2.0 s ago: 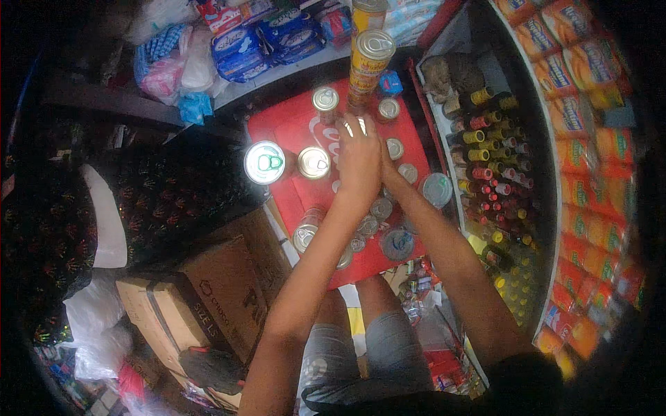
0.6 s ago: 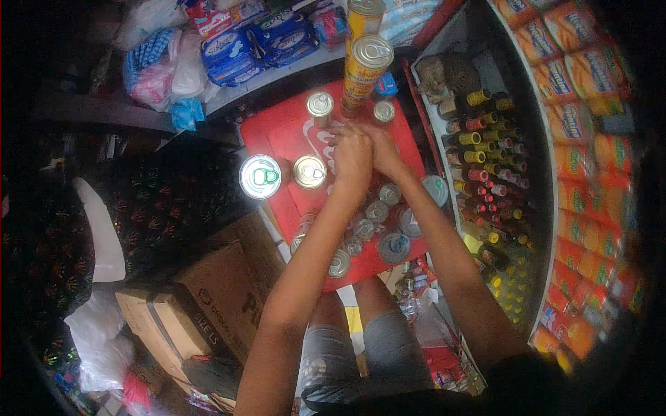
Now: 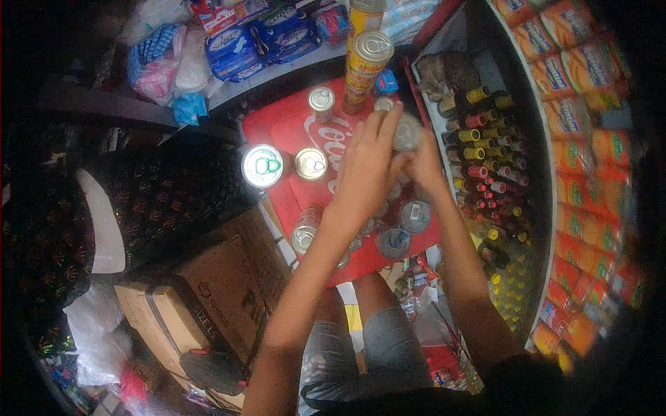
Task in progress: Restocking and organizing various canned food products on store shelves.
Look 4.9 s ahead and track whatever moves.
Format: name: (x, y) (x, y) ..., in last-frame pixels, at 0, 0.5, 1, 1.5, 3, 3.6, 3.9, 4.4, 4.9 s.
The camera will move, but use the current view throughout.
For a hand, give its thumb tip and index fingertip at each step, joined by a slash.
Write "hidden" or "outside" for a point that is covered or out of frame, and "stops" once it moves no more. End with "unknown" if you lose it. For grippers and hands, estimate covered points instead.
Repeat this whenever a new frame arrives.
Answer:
stack of two yellow Menudo cans: (406, 135) (475, 247) (419, 294) (371, 289) hidden (354, 306) (353, 306) (352, 299) (354, 328)
single yellow-orange can: (389, 148) (389, 148) (389, 148) (386, 147) (382, 131) (382, 131) (375, 135) (383, 125) (441, 225)
left hand: (405, 158)/(397, 108) (449, 269)/(459, 224) (416, 305)/(407, 281) (378, 296)/(363, 277) unknown
right hand: (393, 148)/(391, 126) (444, 275)/(467, 229) (412, 321)/(418, 290) (380, 150)/(384, 123) (353, 157)/(346, 128) (362, 160)/(363, 131) (375, 139)/(383, 125) (380, 135)/(393, 109) (485, 217)/(441, 202)

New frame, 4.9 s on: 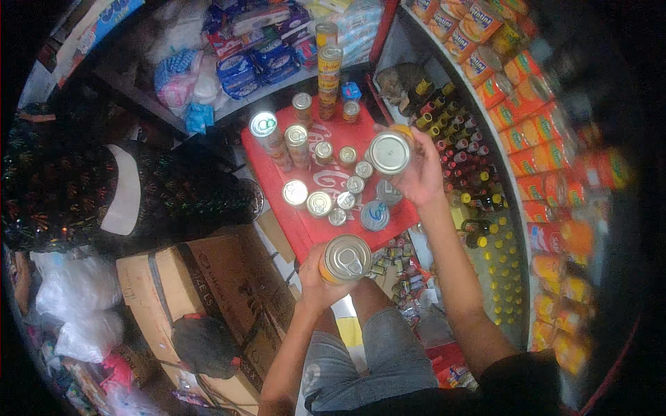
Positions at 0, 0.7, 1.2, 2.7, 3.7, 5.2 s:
stack of two yellow Menudo cans: (342, 261) (345, 249) (330, 238) (308, 228) (259, 210) (289, 213)
single yellow-orange can: (392, 149) (430, 150) (428, 150) (444, 168) (390, 263) (384, 250)
left hand: (357, 270)/(337, 245) (366, 263)/(338, 231) (353, 244)/(339, 233) (269, 200)/(299, 191) (271, 203)/(282, 190) (237, 184)/(271, 167)
right hand: (418, 127)/(383, 125) (423, 169)/(464, 105) (459, 129)/(440, 110) (457, 155)/(419, 153) (391, 270)/(344, 243) (391, 260)/(328, 240)

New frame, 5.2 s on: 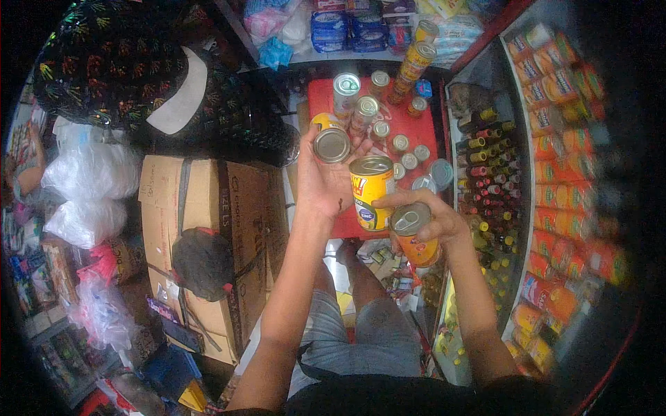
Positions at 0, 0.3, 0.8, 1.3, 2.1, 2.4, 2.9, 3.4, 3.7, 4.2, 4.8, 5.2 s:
stack of two yellow Menudo cans: (352, 170) (348, 164) (362, 168) (367, 154) (406, 137) (414, 107) (402, 112) (399, 120) (403, 113) hidden hidden hidden
single yellow-orange can: (416, 233) (410, 234) (414, 240) (425, 199) (412, 128) hidden hidden hidden hidden hidden hidden hidden
tall stack of yellow Afritada cans: (412, 69) (412, 69) (412, 69) (412, 69) (412, 69) (412, 69) (412, 69) (413, 68) (416, 72) (451, 64) (489, 35) outside
left hand: (312, 127)/(346, 125) (335, 132)/(363, 141) (384, 173)/(380, 170) (391, 169)/(380, 156) (415, 146)/(402, 121) (417, 115)/(403, 102) (404, 115)/(397, 106) (402, 126)/(392, 109) (407, 125)/(392, 105) (428, 97)/(421, 64) (474, 85)/(456, 38) (498, 24)/outside
right hand: (423, 242)/(374, 206) (413, 240)/(368, 208) (416, 248)/(375, 213) (423, 177)/(409, 169) (423, 134)/(428, 116) (418, 118)/(428, 92) (403, 114)/(411, 97) (400, 86)/(416, 74) (402, 88)/(414, 77) (426, 85)/(436, 76) (468, 74)/(479, 54) unknown

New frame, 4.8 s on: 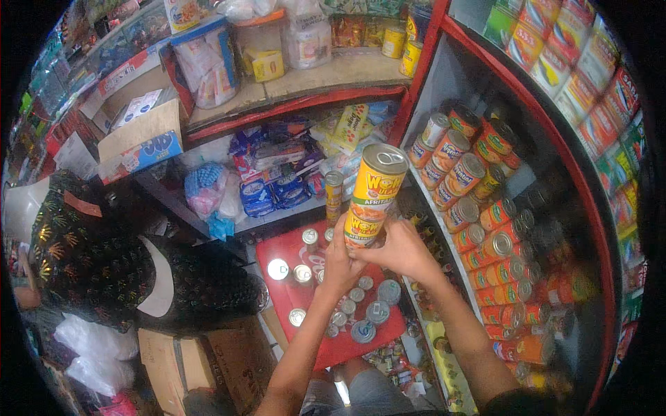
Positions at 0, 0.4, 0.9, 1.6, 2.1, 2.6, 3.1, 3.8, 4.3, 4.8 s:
tall stack of yellow Afritada cans: (370, 200) (373, 135) (364, 11) (348, 37) hidden hidden hidden hidden hidden hidden
left hand: (372, 245)/(346, 212) (374, 187)/(344, 152) (377, 44)/(354, 23) (361, 63)/(340, 38) (331, 173)/(335, 157) (329, 189)/(340, 174) (333, 191)/(336, 176) (350, 181)/(328, 170) (336, 184)/(330, 168) (333, 183)/(331, 167)
right hand: (357, 254)/(367, 220) (373, 131)/(404, 63) outside (357, 11)/outside (363, 188)/(368, 170) (336, 226)/(343, 207) (344, 220)/(350, 202) (337, 210)/(344, 187) (345, 220)/(343, 207) (335, 225)/(340, 213)

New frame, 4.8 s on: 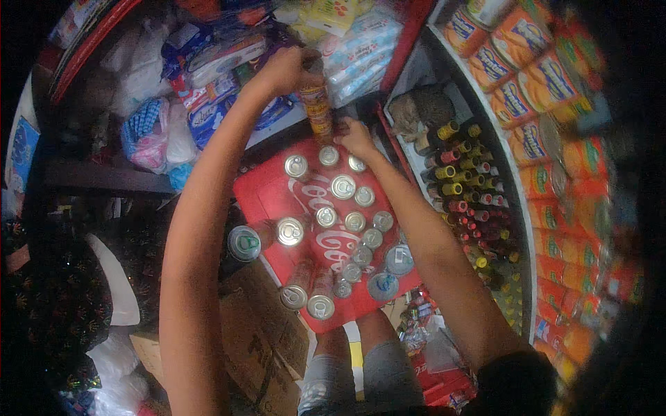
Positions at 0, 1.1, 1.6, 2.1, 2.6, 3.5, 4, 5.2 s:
tall stack of yellow Caldereta cans: (316, 106) (428, 77) hidden hidden hidden hidden hidden hidden
right hand: (334, 139)/(338, 121) (371, 178)/(396, 126) unknown

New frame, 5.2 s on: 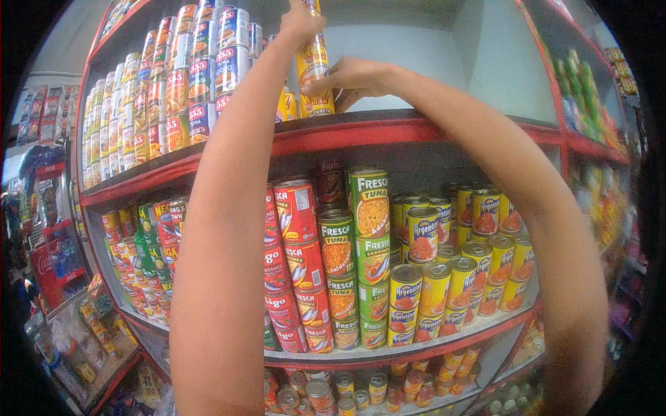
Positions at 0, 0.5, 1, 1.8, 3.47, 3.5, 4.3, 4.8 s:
left hand: (315, 18)/outside (317, 22)/outside (316, 5)/outside (112, 392)/(104, 380) outside outside outside outside
right hand: (303, 94)/(318, 92) (306, 94)/(325, 101) (344, 58)/(348, 56) (153, 407)/(148, 396) outside outside outside outside

